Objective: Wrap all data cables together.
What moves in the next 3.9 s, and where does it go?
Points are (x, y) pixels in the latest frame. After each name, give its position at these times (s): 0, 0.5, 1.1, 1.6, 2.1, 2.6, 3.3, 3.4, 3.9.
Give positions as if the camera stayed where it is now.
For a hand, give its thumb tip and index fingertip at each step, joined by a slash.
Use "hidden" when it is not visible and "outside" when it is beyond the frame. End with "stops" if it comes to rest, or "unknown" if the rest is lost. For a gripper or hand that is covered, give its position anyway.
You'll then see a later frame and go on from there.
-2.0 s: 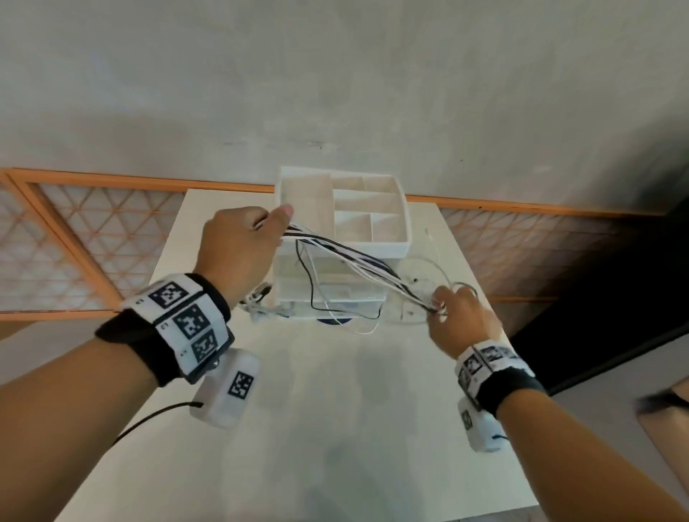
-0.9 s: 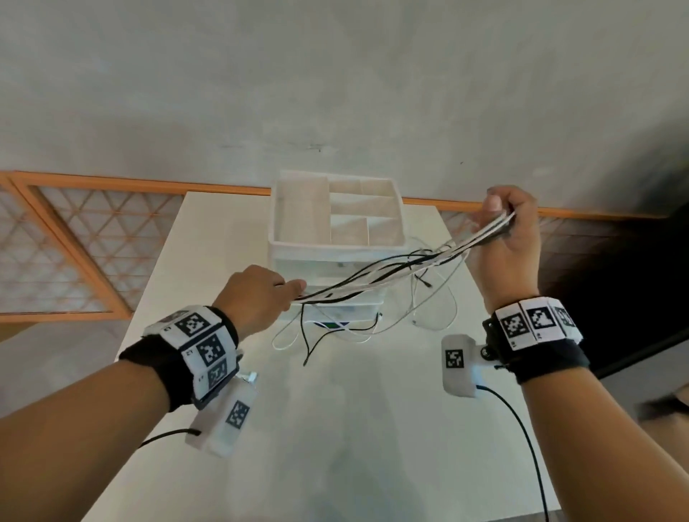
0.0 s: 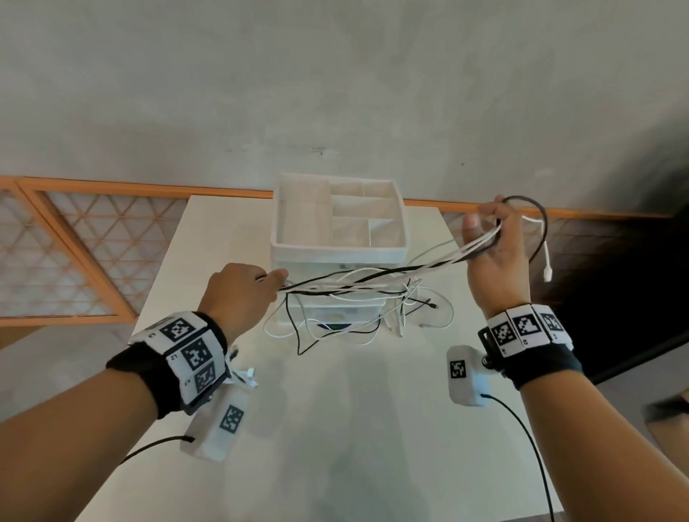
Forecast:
bundle of black and white data cables: (371, 278) (350, 287) (324, 256) (314, 252) (329, 259) (333, 262) (339, 283) (339, 289) (336, 274)
left hand: (280, 264)/(268, 301) (269, 243)/(263, 282) (316, 217)/(291, 258) (269, 189)/(242, 237) (249, 194)/(228, 242) (252, 194)/(230, 242) (275, 239)/(249, 279) (276, 242)/(250, 282) (268, 230)/(254, 270)
right hand: (469, 218)/(477, 210) (423, 289)/(441, 277) (339, 264)/(331, 250) (411, 293)/(410, 309) (434, 287)/(467, 277) (449, 302)/(487, 283) (496, 190)/(491, 176) (458, 224)/(453, 225) (518, 170)/(478, 200)

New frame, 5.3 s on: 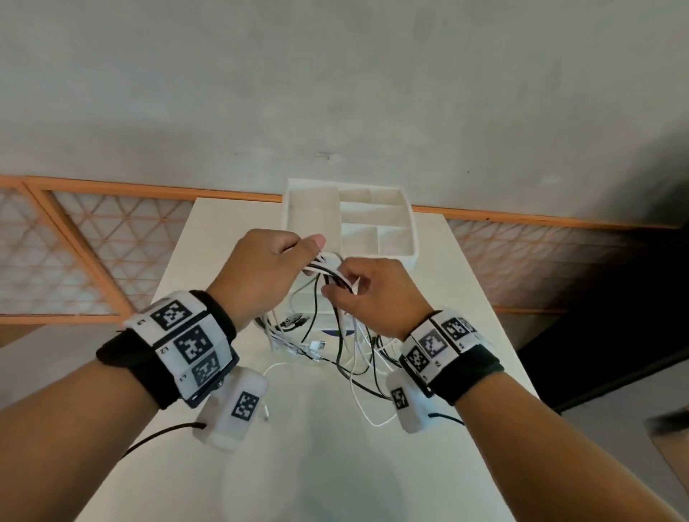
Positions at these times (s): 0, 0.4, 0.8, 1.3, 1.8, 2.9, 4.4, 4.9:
bundle of black and white data cables: (334, 278) (339, 258) (338, 297) (350, 296) (347, 312) (326, 243) (348, 242) (328, 248)
left hand: (322, 232)/(295, 274) (293, 202)/(255, 250) (317, 245)/(284, 283) (312, 267)/(276, 305) (300, 303)/(298, 368) (285, 193)/(280, 225) (341, 207)/(335, 242) (315, 216)/(305, 250)
right hand: (327, 285)/(340, 292) (423, 308)/(440, 324) (405, 351)/(415, 303) (382, 304)/(387, 318) (400, 255)/(404, 291) (416, 345)/(435, 338) (399, 332)/(393, 344) (450, 255)/(444, 279)

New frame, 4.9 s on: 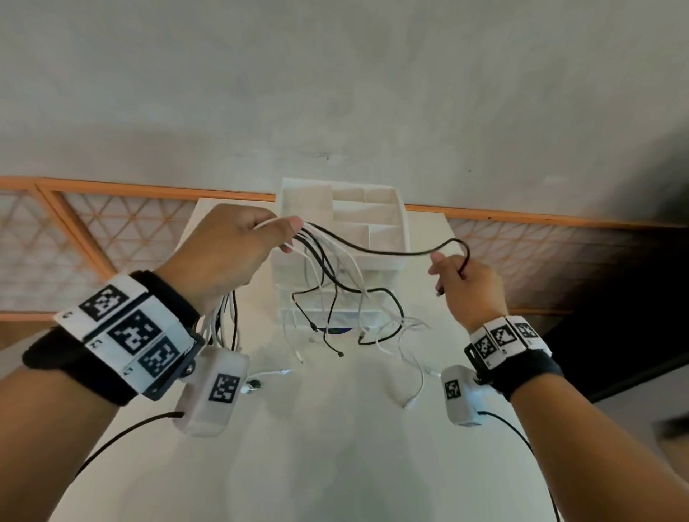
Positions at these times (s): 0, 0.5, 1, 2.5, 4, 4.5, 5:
bundle of black and white data cables: (314, 245) (327, 264) (316, 241) (377, 263) (351, 355) (307, 406) (314, 405)
left hand: (297, 213)/(288, 247) (319, 235)/(307, 268) (287, 206)/(282, 242) (316, 289)/(296, 337) (319, 373)/(312, 384) (303, 415)/(295, 428) (268, 355)/(291, 391)
right hand: (438, 253)/(432, 276) (338, 289)/(339, 283) (387, 322)/(401, 336) (452, 219)/(441, 226) (357, 361)/(365, 373) (299, 426)/(283, 390) (289, 410)/(286, 402)

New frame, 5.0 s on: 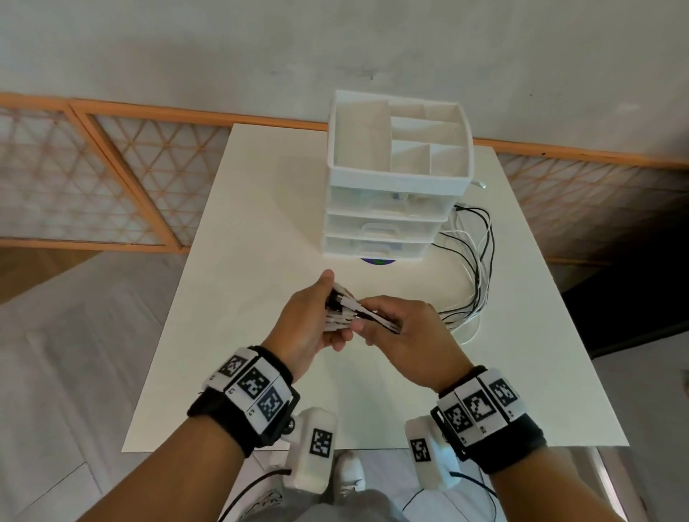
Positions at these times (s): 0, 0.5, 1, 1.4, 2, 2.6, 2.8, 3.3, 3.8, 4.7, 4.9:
bundle of black and white data cables: (377, 319) (420, 318) (419, 321) (398, 313) (388, 318) (412, 302) (414, 296) (405, 234) (361, 229) (367, 246) (348, 243)
left hand: (331, 270)/(354, 305) (390, 267)/(388, 296) (382, 284)/(369, 302) (371, 288)/(371, 283) (337, 276)/(356, 293) (434, 249)/(409, 293) (417, 253)/(377, 308) (346, 192)/(348, 237) (414, 212)/(396, 263) (401, 249)/(389, 280) (395, 227)/(381, 251)
right hand: (354, 321)/(350, 314) (389, 309)/(380, 288) (396, 317)/(383, 291) (371, 307)/(360, 290) (363, 318)/(354, 293) (378, 304)/(371, 300) (385, 300)/(382, 294) (440, 265)/(427, 292) (383, 264)/(366, 273) (398, 242)/(375, 201) (355, 325)/(356, 281)

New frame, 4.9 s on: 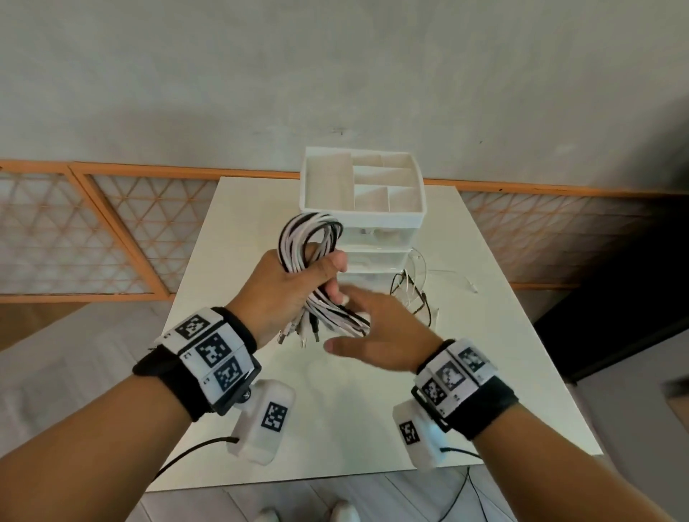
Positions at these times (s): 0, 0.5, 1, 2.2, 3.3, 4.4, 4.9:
bundle of black and white data cables: (312, 269) (332, 296) (332, 295) (346, 270) (310, 257) (331, 289) (347, 275)
left hand: (345, 253)/(340, 274) (366, 300)/(328, 320) (349, 298)/(331, 309) (352, 283)/(352, 296) (340, 232)/(335, 253) (359, 294)/(336, 304) (354, 298)/(359, 296)
right hand: (323, 342)/(324, 304) (400, 321)/(403, 331) (372, 323)/(368, 290) (385, 260)/(406, 273) (330, 323)/(340, 253) (357, 299)/(364, 308) (366, 288)/(380, 294)

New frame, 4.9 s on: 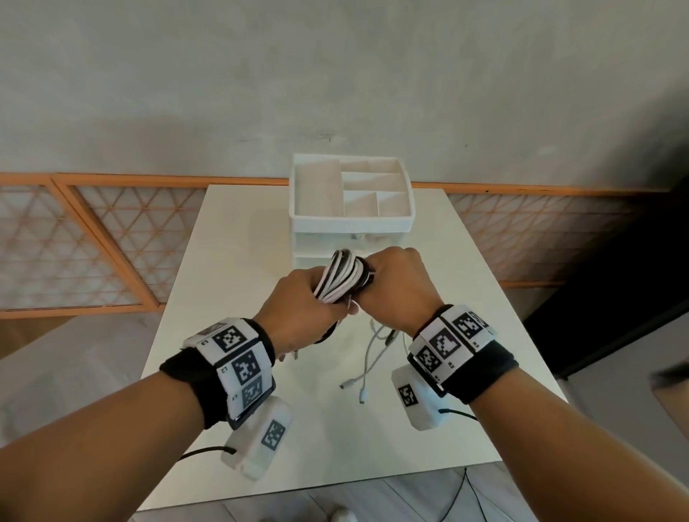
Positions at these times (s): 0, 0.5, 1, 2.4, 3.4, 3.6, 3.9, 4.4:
bundle of black and white data cables: (339, 282) (314, 263) (299, 266) (305, 274) (300, 270) (307, 276) (344, 301) (339, 288)
left hand: (346, 305)/(351, 302) (349, 255)/(336, 261) (344, 246)/(338, 261) (338, 239)/(344, 270) (336, 270)/(338, 271) (343, 283)/(342, 281) (370, 327)/(372, 309) (360, 314)/(359, 292)
right hand: (358, 294)/(372, 300) (366, 256)/(363, 267) (319, 282)/(308, 281) (317, 290)/(316, 278) (334, 341)/(346, 341) (342, 341)/(366, 349) (346, 324)/(344, 311) (349, 312)/(342, 263)

